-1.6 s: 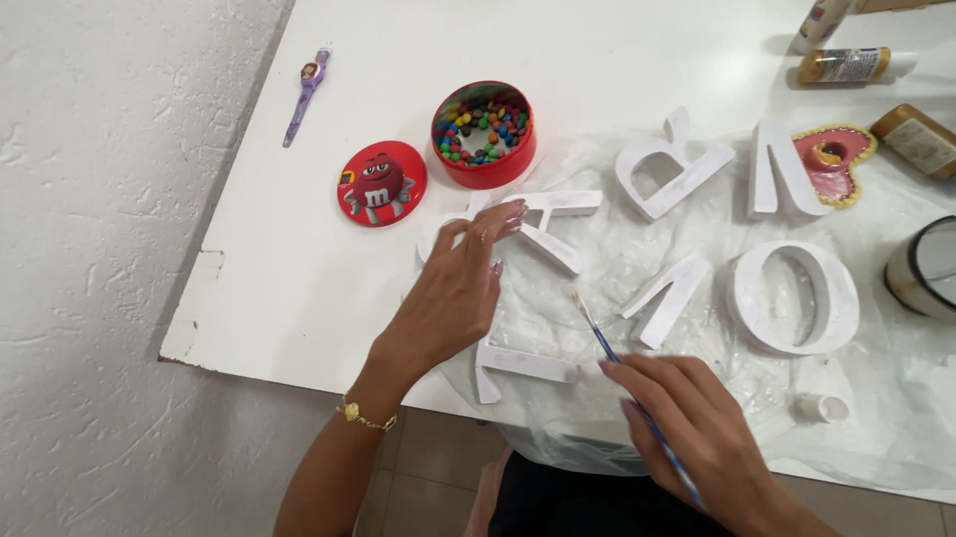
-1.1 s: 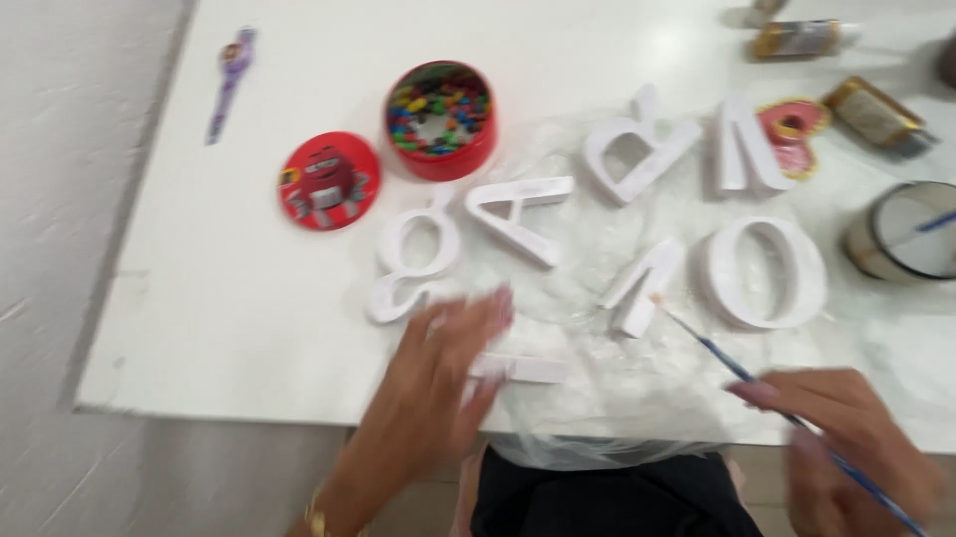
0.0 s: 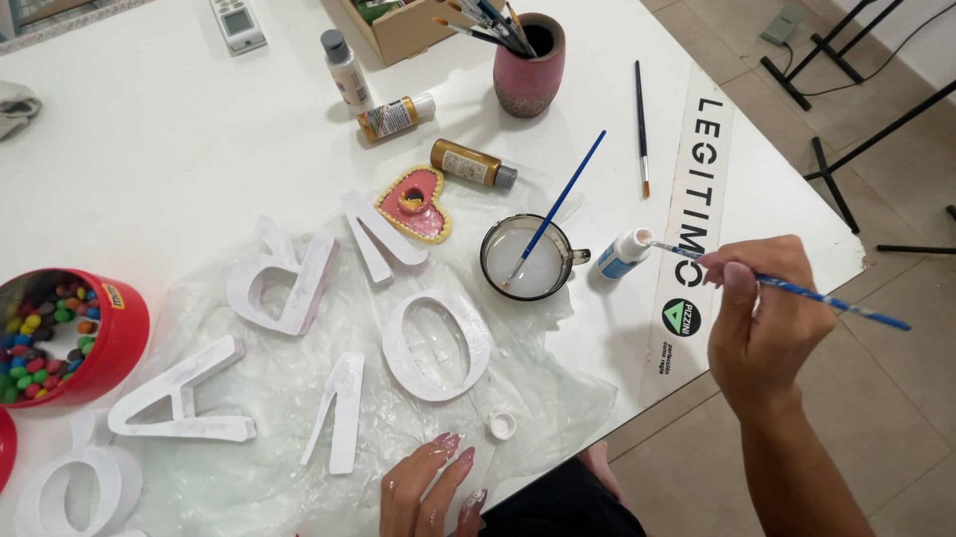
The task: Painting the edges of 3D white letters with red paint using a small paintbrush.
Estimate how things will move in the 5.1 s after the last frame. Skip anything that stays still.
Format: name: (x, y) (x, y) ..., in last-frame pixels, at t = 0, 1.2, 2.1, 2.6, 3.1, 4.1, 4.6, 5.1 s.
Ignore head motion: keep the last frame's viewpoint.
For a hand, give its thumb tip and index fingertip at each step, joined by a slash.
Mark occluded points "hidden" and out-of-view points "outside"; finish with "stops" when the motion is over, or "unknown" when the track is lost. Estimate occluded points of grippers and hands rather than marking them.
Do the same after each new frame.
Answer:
blue paint-stained paintbrush: (780, 283) (535, 474) (447, 500) (437, 523) (406, 513) (380, 505) (371, 517) (367, 525)
left hand: (475, 484)/(470, 455) outside outside outside outside outside outside outside
right hand: (742, 258)/(720, 256) (543, 481)/(525, 485) (417, 505)/(403, 502) (406, 529)/(389, 526) (378, 518)/(364, 520) (355, 505)/(347, 514) (341, 520)/(336, 523) (335, 525)/(332, 529)

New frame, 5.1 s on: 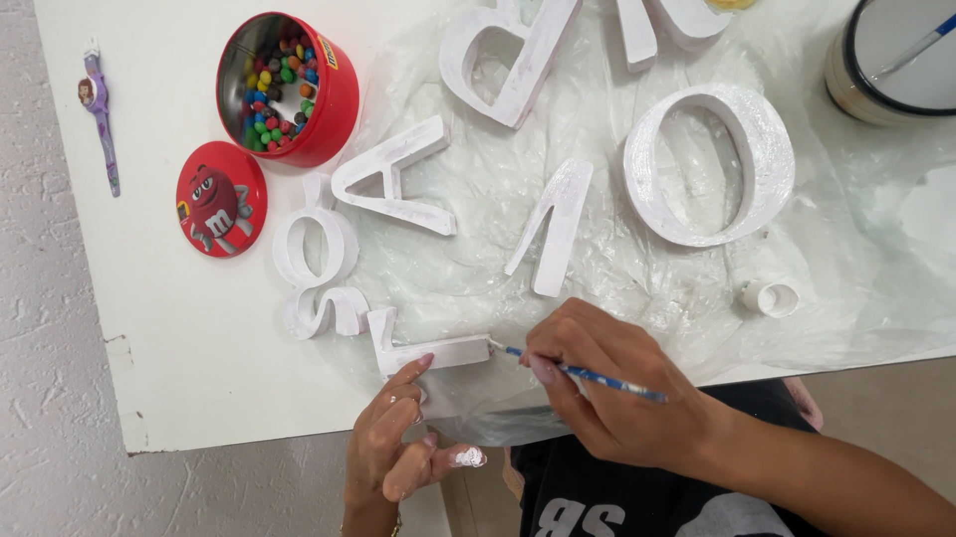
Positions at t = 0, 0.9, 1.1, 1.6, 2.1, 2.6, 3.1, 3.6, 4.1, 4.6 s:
blue paint-stained paintbrush: (578, 371) (579, 370) (580, 375) (568, 370) (563, 358) (568, 362) (573, 361) (601, 360) (493, 385) (510, 389)
left hand: (475, 456)/(413, 452) (479, 461)/(411, 455) (480, 459)/(408, 455) (476, 452)/(418, 445) (475, 450)/(418, 447) (475, 450)/(416, 447) (477, 451)/(419, 445) (434, 472)/(388, 448) (396, 496)/(368, 481) (392, 506)/(365, 493)
right hand: (543, 360)/(537, 362) (540, 360)/(541, 369) (541, 362)/(542, 371) (539, 358)/(546, 372) (531, 350)/(537, 360) (529, 352)/(533, 369) (529, 347)/(534, 364) (553, 350)/(545, 352) (470, 378)/(463, 380) (467, 379)/(462, 382)

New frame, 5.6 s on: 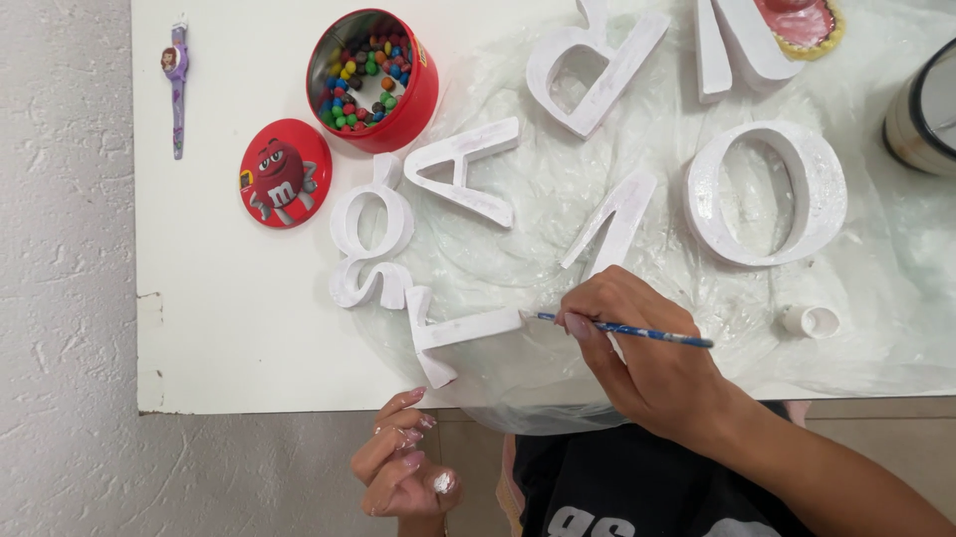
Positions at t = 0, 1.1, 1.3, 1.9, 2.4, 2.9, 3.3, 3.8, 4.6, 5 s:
blue paint-stained paintbrush: (615, 328) (500, 405) (474, 387) (500, 270) (556, 306) (685, 357) (645, 346) (661, 354) (631, 355) (663, 333)
white 3D letter T: (462, 330) (433, 293) (433, 293) (415, 282) (463, 298) (516, 327) (516, 327) (513, 323) (437, 292) (448, 282)
left hand: (438, 477)/(412, 463) (424, 413)/(404, 401) (425, 410)/(404, 400) (420, 412)/(402, 399) (377, 330)/(289, 307) (379, 345)/(314, 316) (455, 365)/(444, 342) (469, 371)/(464, 339) (439, 339)/(366, 297) (465, 331)/(351, 292)
right hand: (576, 316)/(567, 323) (482, 397)/(461, 390) (463, 374)/(432, 364) (480, 277)/(458, 265) (520, 287)/(499, 280) (633, 348)/(616, 357) (612, 343)/(598, 350) (627, 354)/(611, 365) (571, 335)/(541, 325) (611, 308)/(579, 303)

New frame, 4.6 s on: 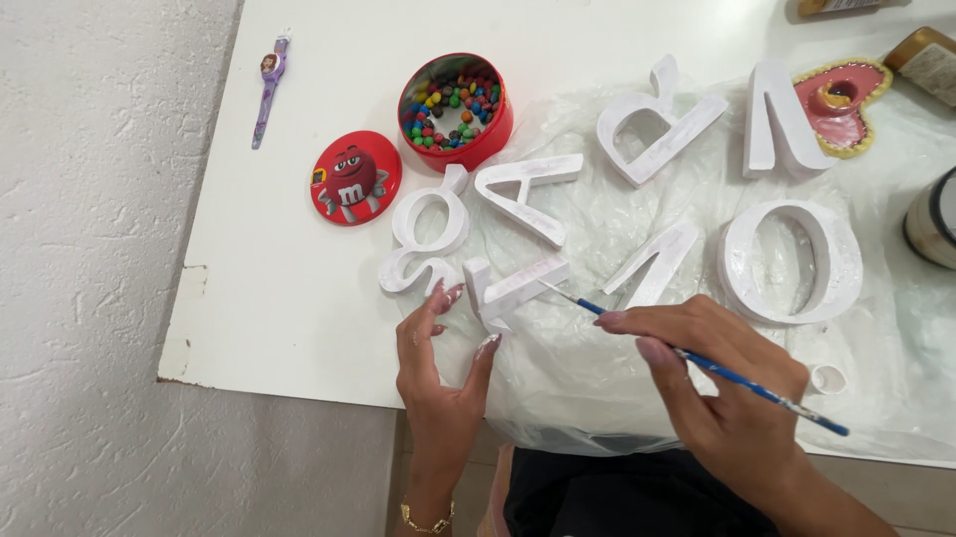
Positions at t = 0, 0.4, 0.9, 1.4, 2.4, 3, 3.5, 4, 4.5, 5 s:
blue paint-stained paintbrush: (695, 358) (723, 344) (674, 365) (658, 389) outside outside outside outside outside outside
white 3D letter T: (511, 289) (509, 288) (507, 303) (526, 298) (555, 303) stops
left hand: (494, 338)/(438, 288) (515, 336)/(422, 283) (474, 356)/(426, 300) (498, 337)/(441, 288) (789, 431)/(767, 366) (816, 388)/(818, 340) (814, 379)/(821, 336) outside outside outside
right hand: (642, 336)/(613, 325) (679, 318)/(646, 313) (638, 345)/(605, 339) (627, 375)/(595, 365) outside outside outside outside outside outside

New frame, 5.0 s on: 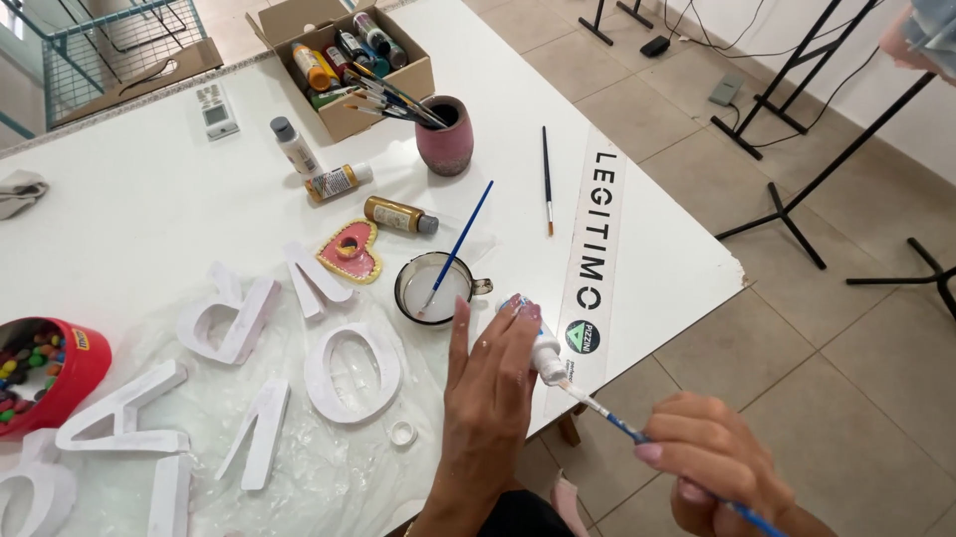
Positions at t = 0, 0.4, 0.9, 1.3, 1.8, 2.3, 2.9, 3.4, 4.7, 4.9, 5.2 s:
blue paint-stained paintbrush: (680, 464) (682, 473) (726, 409) (723, 429) (743, 421) (681, 389) (364, 520) (325, 503) (280, 515) (277, 519) (280, 506)
white paint bottle with blue label: (539, 343) (535, 353) (543, 354) (539, 348) (521, 340) (500, 350) hidden hidden hidden hidden hidden
left hand: (532, 345)/(534, 323) (545, 360)/(545, 343) (548, 356)/(551, 343) (538, 344)/(527, 321) (538, 347)/(492, 295) (506, 445)/(475, 402) outside outside outside stops
right hand: (684, 482)/(656, 457) (654, 460)/(633, 442) (684, 397)/(658, 396) (713, 416)/(686, 413) (748, 409)/(717, 408) (647, 440)/(628, 434) (349, 522)/(341, 513) (301, 514)/(298, 507) (242, 529)/(244, 528) (243, 526)/(244, 525) (246, 516)/(242, 518)

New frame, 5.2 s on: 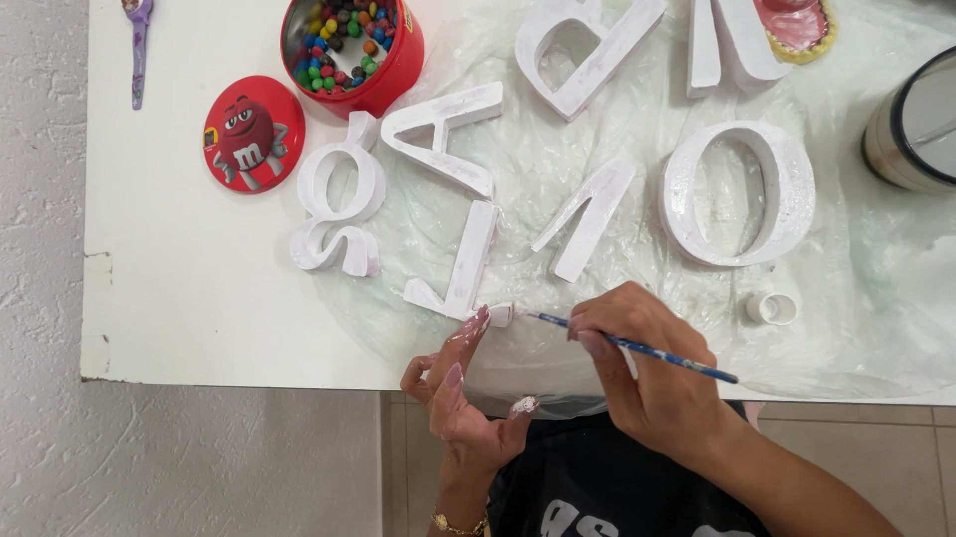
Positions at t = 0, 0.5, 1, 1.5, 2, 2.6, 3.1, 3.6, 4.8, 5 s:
blue paint-stained paintbrush: (626, 343) (623, 326) (601, 346) (600, 351) (603, 355) (602, 354) (603, 350) (594, 355) (630, 326) (614, 326)
right hand: (583, 332)/(571, 329) (584, 320)/(571, 319) (573, 334)/(565, 328) (570, 339)/(563, 333) (570, 342)/(562, 336) (568, 349)/(561, 339) (568, 346)/(561, 337) (564, 353)/(555, 343) (584, 325)/(569, 327) (580, 326)/(565, 324)

